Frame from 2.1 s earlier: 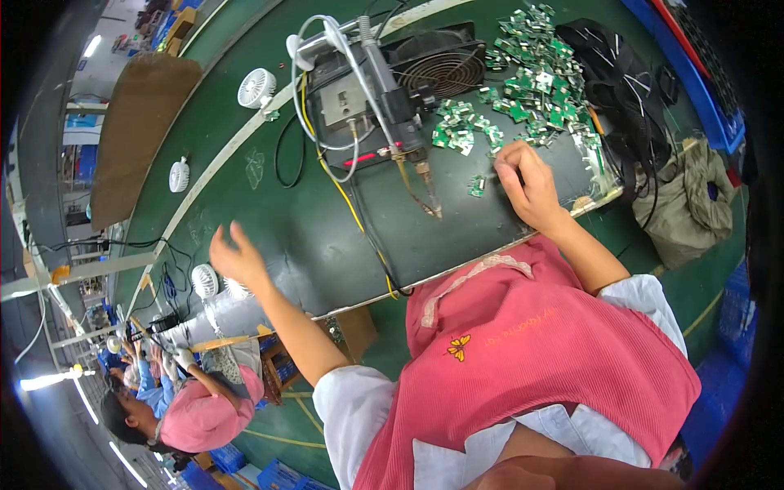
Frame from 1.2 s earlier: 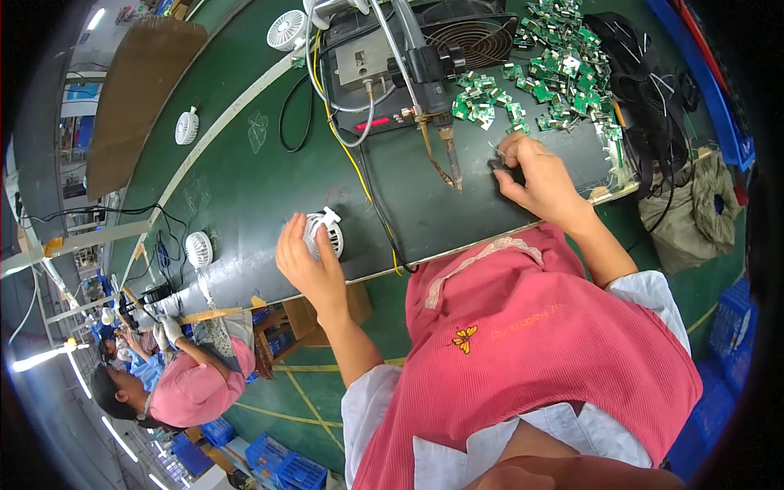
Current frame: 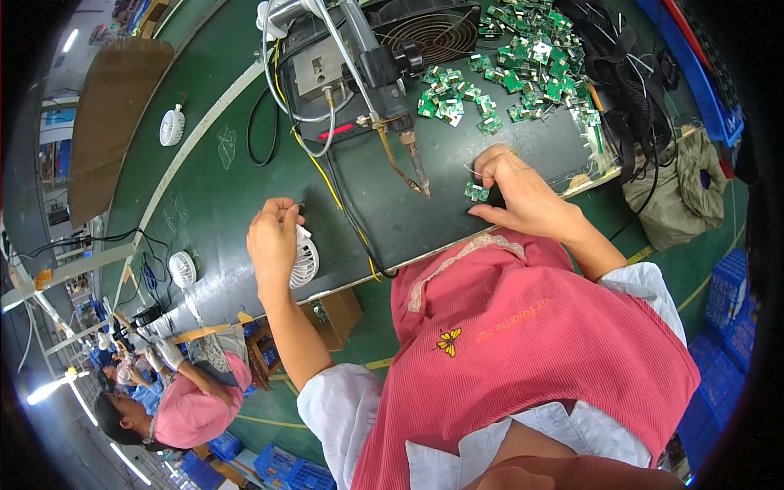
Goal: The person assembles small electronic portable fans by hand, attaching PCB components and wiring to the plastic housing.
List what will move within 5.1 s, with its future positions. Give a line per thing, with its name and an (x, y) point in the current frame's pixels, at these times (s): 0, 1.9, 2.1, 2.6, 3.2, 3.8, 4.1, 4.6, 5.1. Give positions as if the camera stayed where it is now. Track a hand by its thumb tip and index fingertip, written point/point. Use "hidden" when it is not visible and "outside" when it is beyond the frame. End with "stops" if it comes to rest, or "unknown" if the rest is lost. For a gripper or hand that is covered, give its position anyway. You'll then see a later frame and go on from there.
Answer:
white mini fan head: (301, 258) (434, 293) (435, 293) (435, 293) (435, 293) (443, 290) stops
small green circuit board: (477, 191) (477, 191) (477, 191) (463, 188) (462, 184) (450, 224) (444, 219) (454, 222) (452, 218)
thin silver wire: (472, 170) (470, 161) (482, 147) (500, 163) (470, 164) (468, 175) (466, 187) (461, 209) (457, 230)
left hand: (292, 208)/(289, 206) (411, 232)/(415, 233) (414, 232)/(418, 233) (415, 230)/(420, 232) (424, 230)/(427, 230) (442, 231)/(440, 231) (439, 227)/(438, 229) (441, 238)/(439, 232) (442, 239)/(437, 235)
right hand: (480, 210)/(490, 181) (485, 181)/(489, 168) (494, 172)/(496, 159) (464, 196)/(472, 171) (464, 190)/(486, 176) (474, 182)/(473, 198) (485, 226)/(490, 229) (475, 227)/(479, 226) (470, 231)/(476, 222)

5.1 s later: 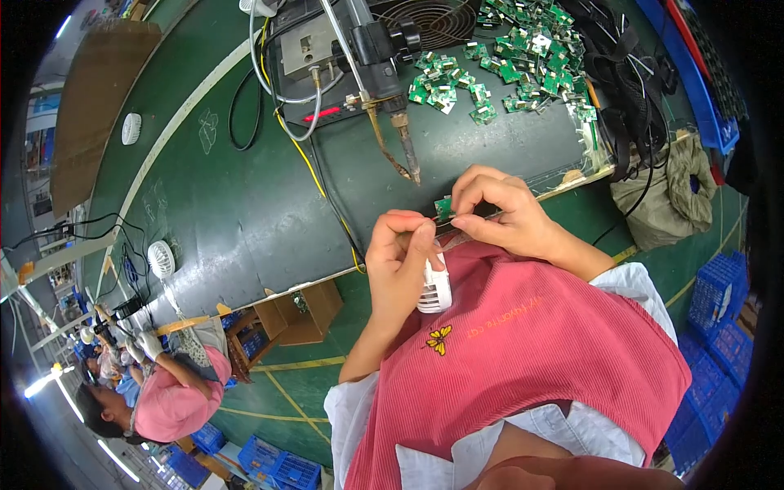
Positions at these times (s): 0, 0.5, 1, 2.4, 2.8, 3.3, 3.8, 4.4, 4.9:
white mini fan head: (435, 283) (434, 282) (434, 277) (434, 262) (435, 264) stops
small green circuit board: (445, 208) (438, 206) (435, 193) (431, 180) (431, 183) (431, 187) (429, 196) (429, 193) (425, 188)
thin silver wire: (446, 222) (441, 212) (443, 200) hidden hidden hidden (436, 200) (436, 197) (430, 191)
left hand: (430, 230)/(425, 227) (415, 219)/(413, 218) (417, 211)/(412, 211) (405, 195)/(403, 196) (410, 198)/(408, 199) (409, 201)/(409, 202) (408, 198)/(407, 201) (410, 196)/(406, 200) (403, 189)/(407, 194)
right hand: (460, 223)/(466, 214) (457, 217)/(469, 206) (455, 209)/(470, 202) (447, 197)/(462, 189) (449, 200)/(464, 192) (448, 201)/(464, 193) (447, 205)/(462, 198) (445, 202)/(466, 195) (441, 198)/(461, 190)

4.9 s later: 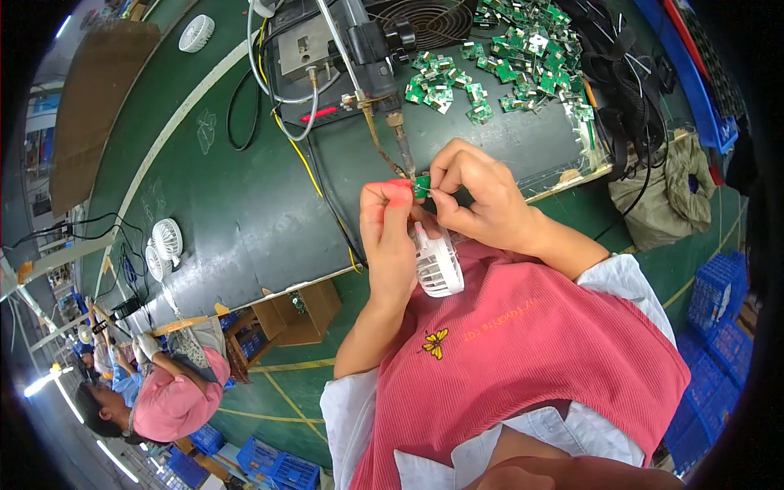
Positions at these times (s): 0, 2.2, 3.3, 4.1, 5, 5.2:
white mini fan head: (437, 262) (446, 260) (440, 267) (251, 217) outside outside
small green circuit board: (421, 187) (420, 183) (431, 189) (232, 187) (194, 43) hidden
left hand: (400, 188)/(403, 193) (398, 188)/(400, 190) (416, 202)/(415, 205) (210, 201)/(211, 201) (186, 171)/(163, 176) (174, 217)/(156, 237)
right hand: (437, 197)/(458, 189) (435, 191)/(451, 186) (444, 195)/(460, 190) (486, 123)/(504, 125) stops

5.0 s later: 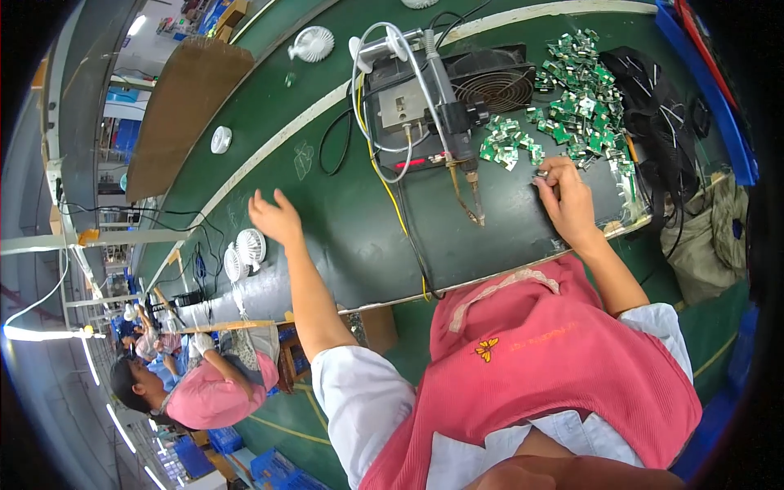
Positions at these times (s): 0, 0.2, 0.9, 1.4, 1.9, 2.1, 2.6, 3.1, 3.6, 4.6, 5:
white mini fan head: (251, 247) (249, 244) (320, 237) (326, 242) (333, 247) (335, 251) (433, 303) (492, 292) (493, 288) (483, 306) (476, 327)
small green circuit board: (540, 175) (540, 181) (538, 190) (533, 191) (529, 191) (530, 194) (509, 221) (497, 229) (492, 233) (495, 267) (512, 307)
thin silver wire: hidden hidden hidden hidden hidden hidden hidden hidden hidden (514, 271) (521, 297)
left hand: (276, 192)/(254, 192) (258, 230)/(236, 244) (337, 243)/(312, 233) (344, 220)/(340, 219) (343, 220)/(338, 218) (343, 231)/(340, 231) (417, 271)/(412, 271) (472, 244)/(476, 248) (474, 246)/(476, 246) (484, 272)/(483, 272) (503, 309)/(497, 303)
right hand: (539, 183)/(554, 180) (542, 181)/(557, 182) (545, 184)/(556, 184) (544, 195)/(552, 190) (535, 194)/(549, 192) (540, 194)/(550, 195) (523, 230)/(529, 225) (509, 247)/(518, 237) (507, 245)/(514, 238) (524, 279)/(528, 273) (532, 298)/(538, 294)

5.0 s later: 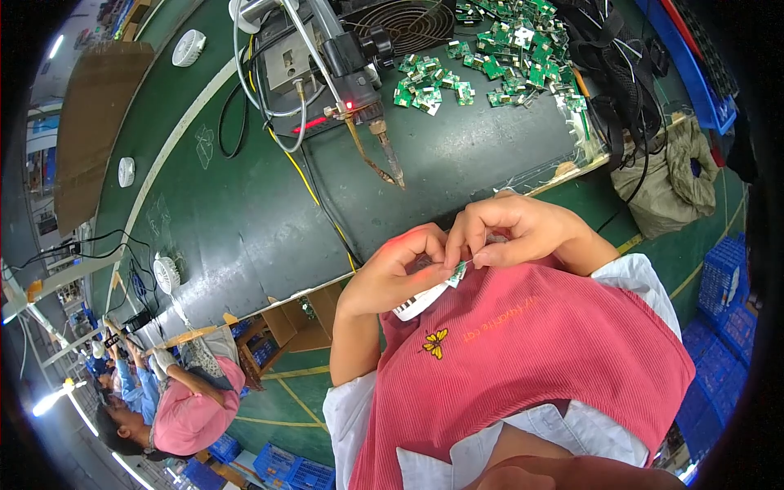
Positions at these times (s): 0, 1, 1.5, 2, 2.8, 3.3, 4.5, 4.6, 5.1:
white mini fan head: (419, 301) (419, 270) (423, 259) (419, 254) (412, 245) (412, 246) (419, 252) stops
small green circuit board: (457, 274) (436, 211) (424, 199) (415, 191) (409, 180) (412, 182) (417, 191) (417, 193) (416, 197)
thin silver wire: (467, 262) (449, 222) (433, 210) (423, 203) (415, 196) (417, 198) (426, 199) (425, 200) (420, 204)
left hand: (448, 275)/(440, 270) (425, 234)/(420, 234) (409, 217)/(408, 220) (403, 209)/(402, 211) (393, 195)/(390, 202) (397, 197)/(394, 204) (400, 209)/(400, 209) stops
right hand: (480, 262)/(486, 256) (461, 229)/(470, 221) (445, 221)/(457, 212) (436, 217)/(452, 208) (431, 205)/(440, 195) (434, 206)/(444, 196) (437, 208)/(451, 199) stops

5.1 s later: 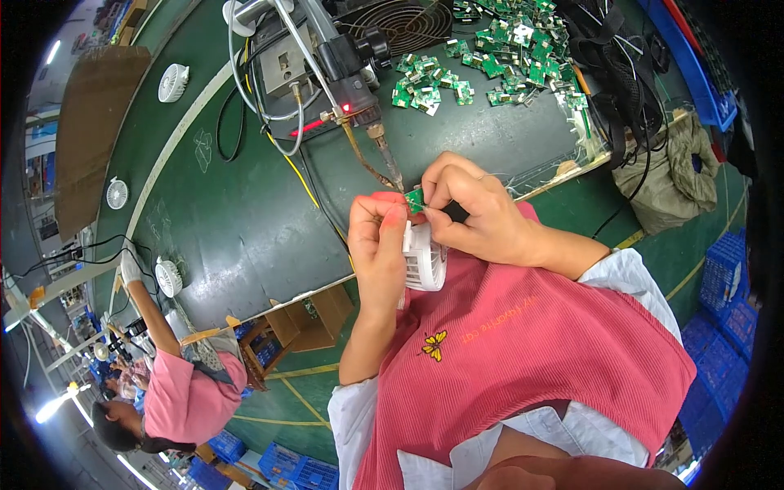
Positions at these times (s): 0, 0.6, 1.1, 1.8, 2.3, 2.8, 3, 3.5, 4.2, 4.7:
white mini fan head: (424, 256) (425, 251) (426, 252) (428, 252) (429, 253) (430, 257) (429, 256) (318, 312) (176, 121) (188, 8)
small green circuit board: (415, 200) (411, 191) (409, 189) (411, 191) (411, 189) (416, 191) (424, 195) (335, 243) (166, 109) hidden
left hand: (398, 207)/(396, 211) (393, 201)/(394, 204) (388, 198)/(390, 199) (389, 196)/(393, 203) (386, 197)/(392, 201) (399, 203)/(399, 206) (411, 202)/(412, 207) (315, 257)/(313, 257) (166, 118)/(165, 120) (181, 198)/(160, 212)
right hand: (432, 213)/(446, 205) (426, 204)/(442, 195) (426, 203)/(440, 192) (429, 205)/(445, 196) (427, 204)/(443, 196) (430, 208)/(444, 200) (447, 203)/(456, 195) (472, 149)/(473, 154) (458, 150)/(461, 149) (457, 150)/(456, 148)

